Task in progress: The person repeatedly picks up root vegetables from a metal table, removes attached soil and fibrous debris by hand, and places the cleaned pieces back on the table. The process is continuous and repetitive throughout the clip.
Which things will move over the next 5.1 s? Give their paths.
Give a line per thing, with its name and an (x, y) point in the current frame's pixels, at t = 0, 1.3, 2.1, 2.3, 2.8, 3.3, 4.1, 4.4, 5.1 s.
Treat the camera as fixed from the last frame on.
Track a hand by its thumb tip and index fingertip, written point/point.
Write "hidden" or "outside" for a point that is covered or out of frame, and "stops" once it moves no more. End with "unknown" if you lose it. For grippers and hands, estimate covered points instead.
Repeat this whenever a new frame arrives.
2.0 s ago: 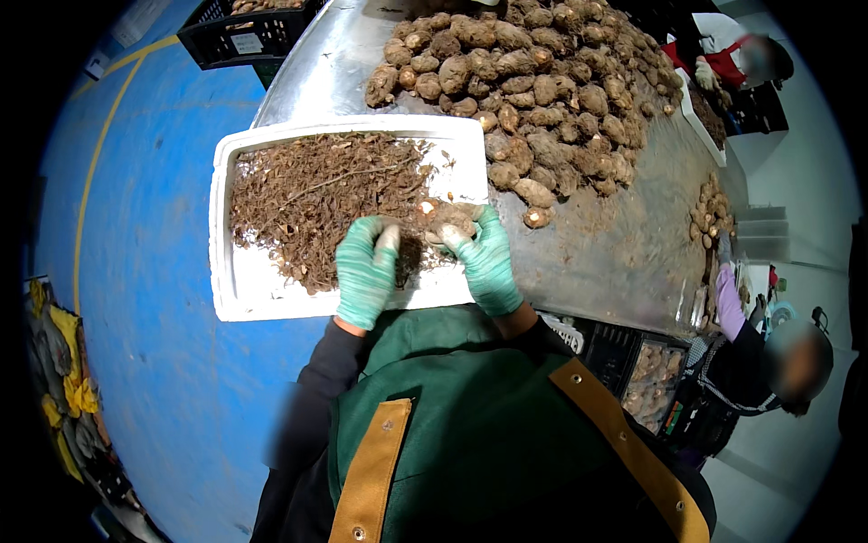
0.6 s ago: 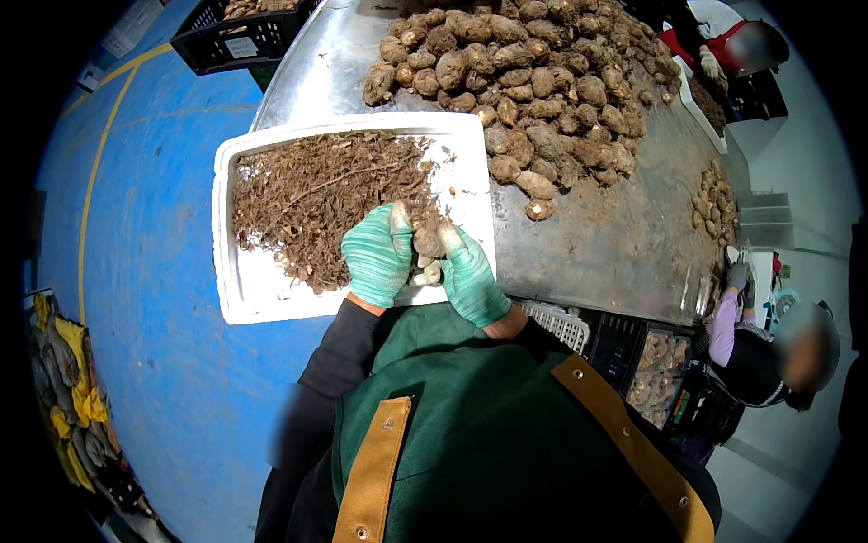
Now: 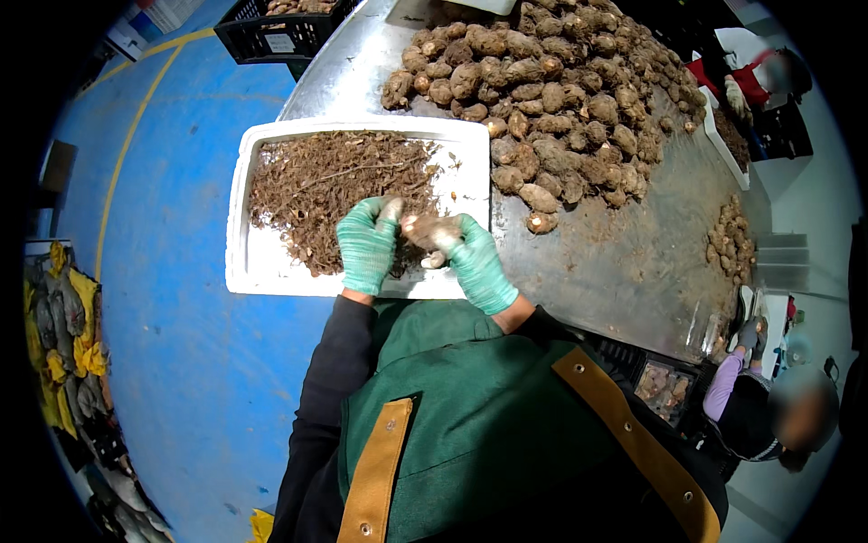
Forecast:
brown taro root: (430, 231) (450, 233) (451, 233) (447, 243) (461, 242) (459, 252) (458, 234) (465, 224) (485, 228)
left hand: (396, 208)/(395, 205) (424, 227)/(427, 214) (436, 221)/(438, 211) (418, 209)/(423, 210) (447, 239)/(444, 226) (447, 248)/(443, 240) (400, 221)/(400, 215) (430, 219)/(434, 210) (458, 217)/(454, 217)
right hand: (436, 232)/(435, 226) (448, 258)/(452, 216) (450, 253)/(457, 212) (446, 257)/(453, 224) (447, 257)/(464, 233) (447, 263)/(464, 242) (465, 237)/(459, 224) (483, 231)/(470, 209) (507, 234)/(484, 221)

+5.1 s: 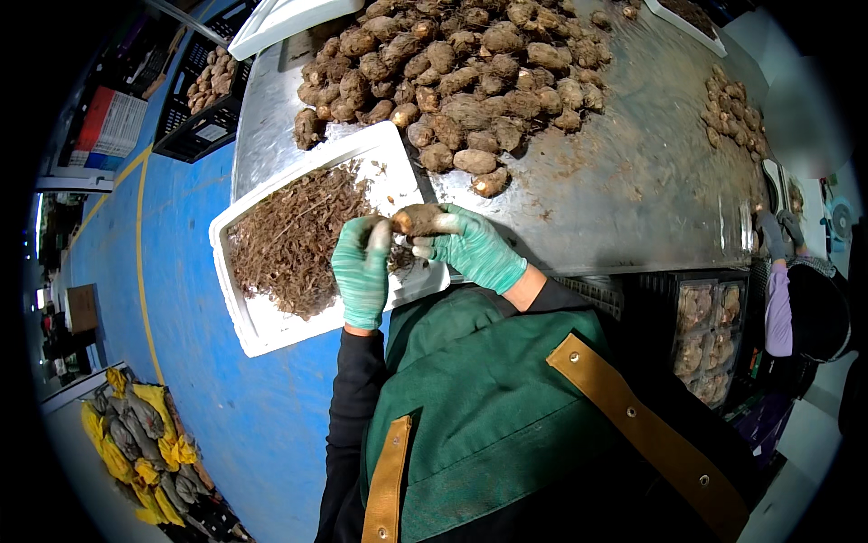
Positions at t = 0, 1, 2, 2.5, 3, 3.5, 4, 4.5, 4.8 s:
brown taro root with pale tip: (490, 182) (490, 182) (420, 223) (389, 240) (391, 236) (385, 240) (389, 229) (383, 236) (367, 231)
left hand: (379, 225)/(382, 225) (420, 305)/(420, 279) (399, 239)/(386, 219) (352, 247)/(358, 245) (353, 261)/(350, 254) (353, 237)/(355, 242) (354, 238)/(362, 248) (345, 245)/(348, 233) (356, 248)/(351, 219)
right hand: (442, 217)/(418, 213) (654, 145)/(643, 134) (423, 239)/(426, 205) (393, 253)/(397, 230) (403, 229)/(396, 232) (398, 230)/(389, 236) (395, 227)/(392, 231) (395, 246)/(391, 223) (392, 250)/(388, 215)

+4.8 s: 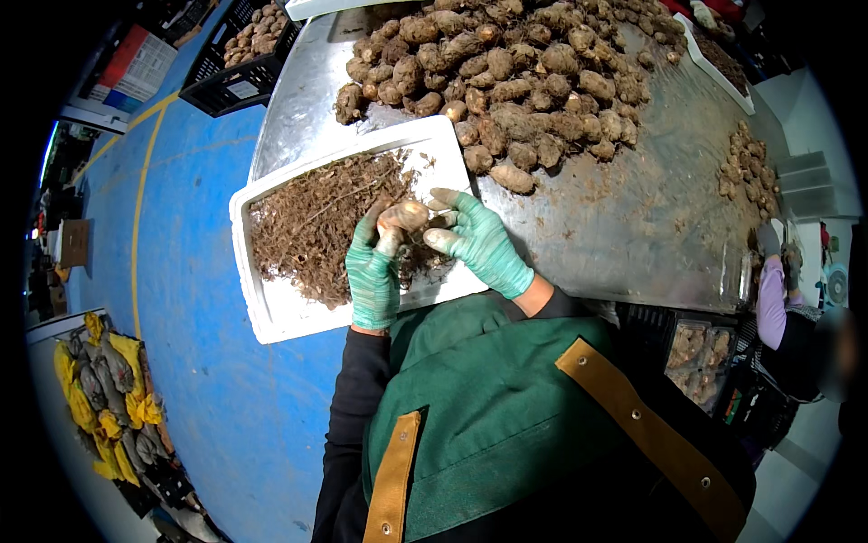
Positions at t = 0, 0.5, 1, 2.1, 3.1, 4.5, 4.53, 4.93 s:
brown taro root with pale tip: (404, 217) (420, 221) (424, 227) (465, 209) (620, 202) hidden hidden hidden
oblong brown taro root: (513, 178) (513, 178) (513, 178) (513, 178) (513, 178) (468, 206) (463, 208) (440, 224)
left hand: (393, 231)/(387, 202) (402, 227)/(403, 232) (365, 221)/(376, 230) (404, 221)/(402, 215) (388, 221)/(376, 212) (437, 229)/(421, 201) (440, 231)/(417, 195) (417, 220)/(420, 205)
right hand: (427, 240)/(426, 205) (425, 248)/(426, 220) (422, 258)/(431, 227) (496, 214)/(468, 217) (630, 197)/(632, 208) (487, 196)/(462, 192) (482, 197)/(455, 193) (446, 216)/(431, 220)

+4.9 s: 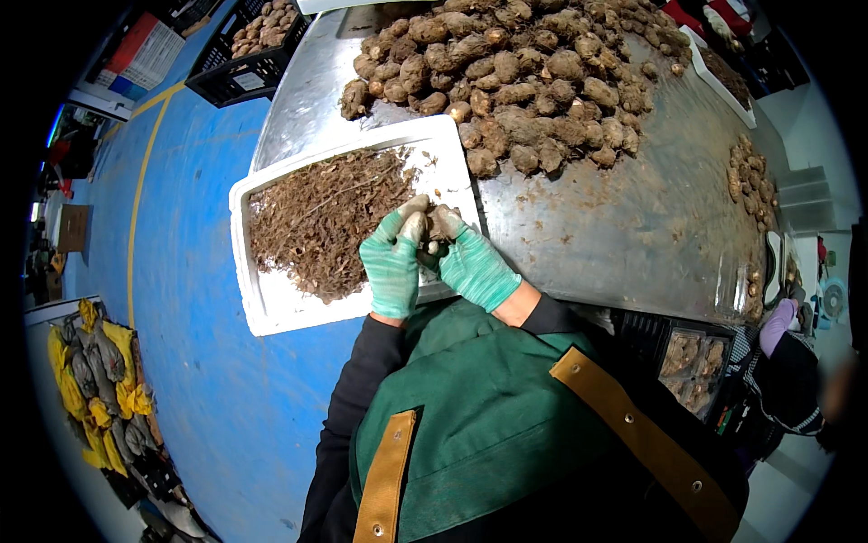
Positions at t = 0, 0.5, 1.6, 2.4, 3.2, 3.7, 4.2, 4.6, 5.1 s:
oblong brown taro root: (439, 223) (426, 219) (432, 241) (428, 233) (436, 226) (429, 240) (430, 228) (438, 222) (431, 235)
left hand: (417, 217)/(421, 203) (409, 224)/(400, 199) (402, 236)/(400, 223) (387, 229)/(387, 223) (377, 227)/(387, 233) (375, 221)/(387, 213) (398, 235)/(404, 243) (358, 231)/(361, 238) (405, 224)/(410, 217)
right hand: (447, 215)/(431, 218) (425, 241)/(428, 204) (426, 263)/(430, 221) (423, 254)/(426, 212) (433, 252)/(438, 209) (434, 263)/(429, 222) (427, 250)/(435, 214) (442, 229)/(435, 220) (432, 242)/(425, 234)

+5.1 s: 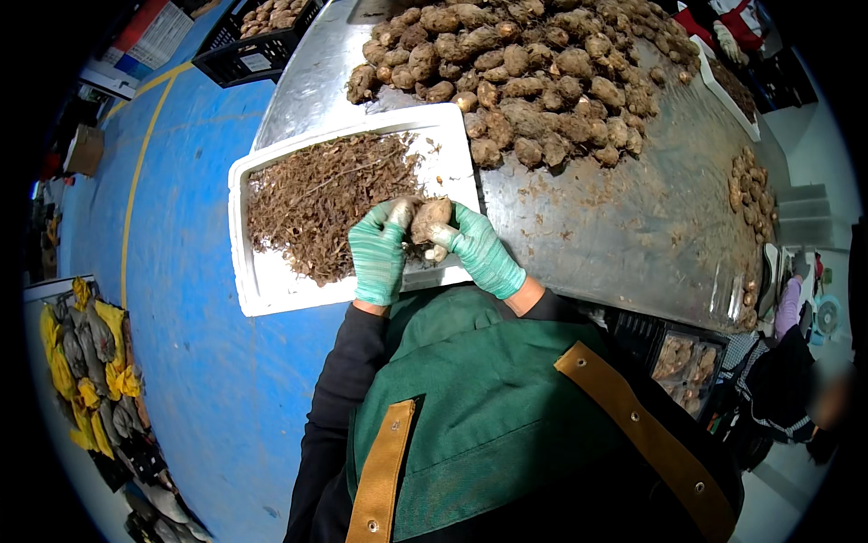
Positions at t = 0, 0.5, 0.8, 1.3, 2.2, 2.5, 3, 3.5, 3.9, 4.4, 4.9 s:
oblong brown taro root: (430, 220) (431, 225) (432, 231) (441, 238) (450, 213) (466, 210) (495, 205) (487, 202) (528, 191) (701, 215) hidden
left hand: (405, 207)/(410, 201) (402, 215)/(404, 199) (407, 218)/(411, 209) (386, 203)/(390, 202) (439, 228)/(432, 198) (448, 224)/(448, 214) (457, 202)/(455, 203) (451, 207)/(449, 197) (430, 226)/(427, 224) (401, 225)/(399, 217) (422, 233)/(415, 232)
right hand: (432, 226)/(424, 218) (428, 243)/(423, 202) (430, 241)/(426, 210) (456, 212)/(420, 218) (470, 196)/(446, 195) (486, 203)/(466, 195) (502, 214)/(501, 194) (490, 221)/(492, 191) (547, 198)/(527, 179) (704, 219)/(699, 205) (570, 144)/(578, 113)

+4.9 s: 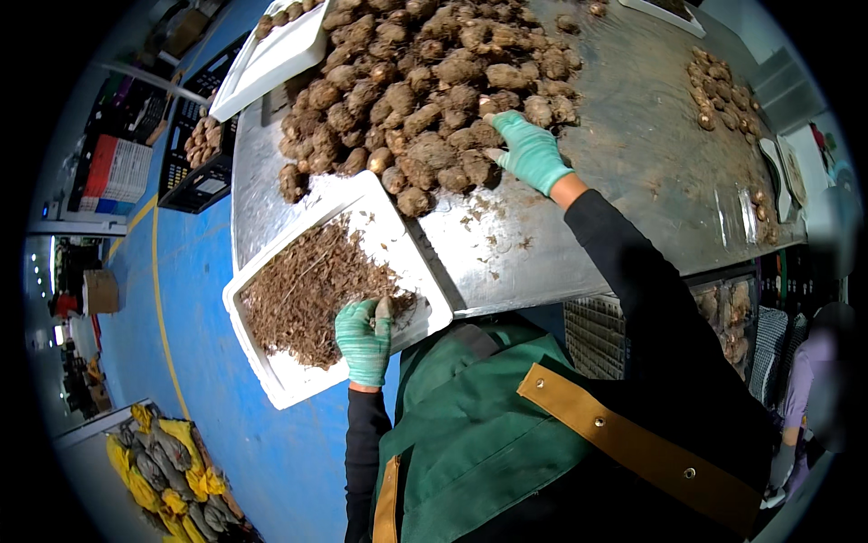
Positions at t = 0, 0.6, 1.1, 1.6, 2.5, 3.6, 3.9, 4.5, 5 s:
round hairy taro root: (488, 132) (389, 249) (338, 292) (358, 297) (352, 304) (365, 293) (366, 301) stops
left hand: (382, 303)/(378, 302) (372, 292)/(344, 264) (330, 309)/(339, 277) (361, 305)/(340, 274) (374, 309)/(345, 277) (357, 302)/(351, 285) (364, 301)/(352, 280) (343, 292)/(345, 283) (337, 288)/(341, 280)
right hand: (495, 148)/(489, 114) (414, 232)/(394, 244) (369, 301)/(362, 262) (381, 310)/(369, 266) (375, 297)/(373, 282) (375, 311)/(370, 281) (381, 319)/(369, 282) (372, 310)/(364, 274) (373, 300)/(364, 287)

